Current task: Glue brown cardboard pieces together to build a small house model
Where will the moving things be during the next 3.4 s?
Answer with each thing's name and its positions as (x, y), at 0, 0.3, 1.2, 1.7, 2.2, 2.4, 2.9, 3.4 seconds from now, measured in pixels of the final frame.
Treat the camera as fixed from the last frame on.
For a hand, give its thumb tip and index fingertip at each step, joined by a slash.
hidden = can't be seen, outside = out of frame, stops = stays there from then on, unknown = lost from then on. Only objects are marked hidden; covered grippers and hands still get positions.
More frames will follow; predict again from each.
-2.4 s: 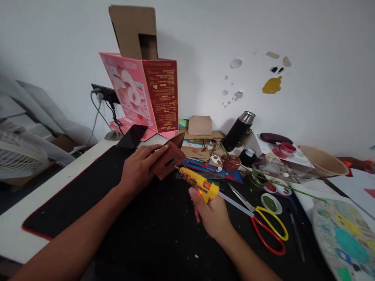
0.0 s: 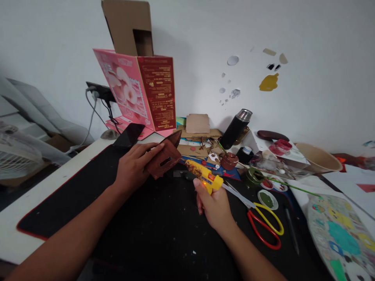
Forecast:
yellow hot glue gun: (203, 175) (201, 178) (194, 182) (195, 181) (194, 182) (196, 180) (202, 176) (204, 175)
right hand: (193, 178)/(198, 199) (190, 181)/(195, 201) (184, 187)/(188, 205) (183, 188)/(184, 202) (183, 188)/(187, 205) (186, 186)/(188, 203) (192, 180)/(192, 196) (194, 177)/(198, 199)

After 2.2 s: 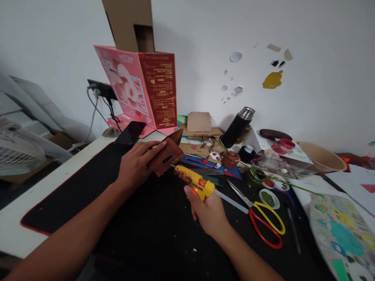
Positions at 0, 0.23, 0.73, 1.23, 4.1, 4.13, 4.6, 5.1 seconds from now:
yellow hot glue gun: (195, 180) (197, 179) (203, 175) (206, 173) (145, 200) (141, 197) (123, 192) (102, 187)
brown cardboard model with slotted roof: (165, 155) (165, 155) (165, 157) (165, 157) (102, 141) (95, 139) (133, 162) (162, 180)
left hand: (161, 157)/(166, 143) (161, 157)/(167, 143) (161, 158)/(167, 143) (161, 158)/(166, 143) (90, 138)/(99, 119) (83, 137)/(93, 117) unknown
right hand: (184, 186)/(188, 203) (187, 184)/(190, 202) (194, 178)/(193, 195) (195, 176)/(199, 198) (145, 208)/(152, 200) (142, 205)/(149, 197) (96, 185)/(107, 172) (182, 162)/(180, 168)

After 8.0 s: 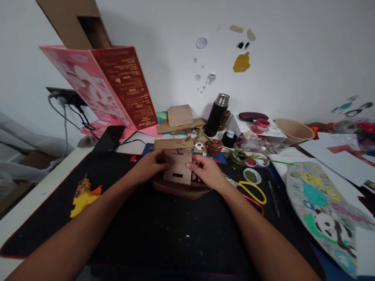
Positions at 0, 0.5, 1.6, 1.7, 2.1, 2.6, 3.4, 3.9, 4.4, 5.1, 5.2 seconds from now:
left hand: (170, 166)/(173, 157) (170, 164)/(169, 157) (171, 163)/(166, 162) (172, 164)/(166, 163) (168, 164)/(166, 164) (167, 165)/(166, 165) (172, 164)/(170, 160) (174, 161)/(171, 154) (175, 165)/(170, 161) (168, 169)/(173, 173) (167, 170)/(173, 174)
right hand: (183, 165)/(190, 168) (186, 164)/(190, 167) (188, 165)/(187, 163) (187, 165)/(186, 163) (188, 167)/(185, 164) (188, 168)/(186, 165) (189, 164)/(188, 165) (190, 163)/(190, 161) (190, 164)/(186, 163) (197, 171)/(186, 172) (197, 173)/(185, 172)

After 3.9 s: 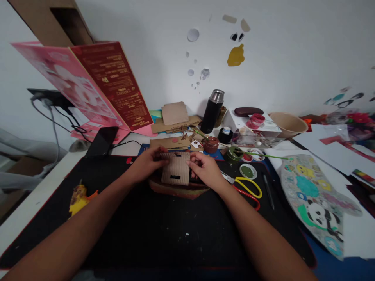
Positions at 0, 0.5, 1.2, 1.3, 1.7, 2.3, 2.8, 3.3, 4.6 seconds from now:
brown cardboard model with slotted roof: (177, 179) (177, 180) (178, 184) (178, 184) (179, 185) stops
left hand: (170, 162)/(168, 155) (171, 165)/(166, 162) (165, 170)/(170, 174) (164, 171)/(170, 175) (163, 173)/(169, 176) (163, 175)/(169, 178) (165, 176)/(172, 177) (171, 178)/(173, 175) (178, 179)/(183, 173)
right hand: (186, 162)/(187, 161) (187, 164)/(183, 162) (194, 171)/(183, 172) (194, 172)/(182, 172) (197, 175)/(184, 176) (189, 180)/(189, 176) (190, 184)/(189, 178) (191, 184)/(189, 177) (192, 187)/(189, 182)

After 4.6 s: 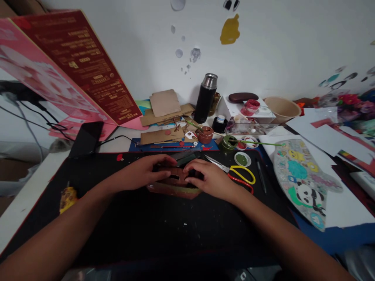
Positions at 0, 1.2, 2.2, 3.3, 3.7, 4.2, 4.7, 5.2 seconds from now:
brown cardboard model with slotted roof: (175, 181) (179, 188) (181, 192) (177, 190) (172, 187) stops
left hand: (172, 174)/(177, 167) (173, 197)/(182, 186) (172, 199)/(181, 191) (171, 201)/(183, 172) (152, 189)/(151, 177) (159, 181)/(155, 189) (160, 179)/(157, 187) (159, 187)/(158, 186)
right hand: (187, 180)/(184, 175) (186, 184)/(187, 184) (186, 193)/(184, 193) (183, 204)/(180, 198) stops

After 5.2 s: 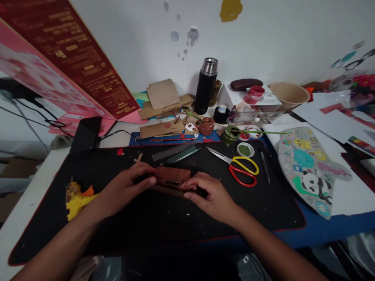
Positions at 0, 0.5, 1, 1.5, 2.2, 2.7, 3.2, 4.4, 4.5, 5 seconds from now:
brown cardboard model with slotted roof: (173, 180) (172, 181) (167, 165) (165, 154) (169, 154) (171, 153) (162, 152) (168, 155) (168, 155) (167, 159)
left hand: (159, 180)/(159, 179) (163, 187)/(158, 189) (156, 175)/(153, 174) (153, 167)/(153, 163) (160, 167)/(159, 158) (163, 165)/(162, 157) (151, 162)/(154, 159) (161, 166)/(163, 161) (160, 166)/(163, 161) (159, 167)/(159, 164)
right hand: (185, 194)/(182, 189) (184, 194)/(181, 191) (195, 166)/(194, 157) (184, 162)/(181, 146) (187, 158)/(187, 154) (191, 155)/(189, 150) (181, 166)/(182, 150) (185, 158)/(177, 163) (184, 158)/(177, 164) (181, 162)/(175, 167)

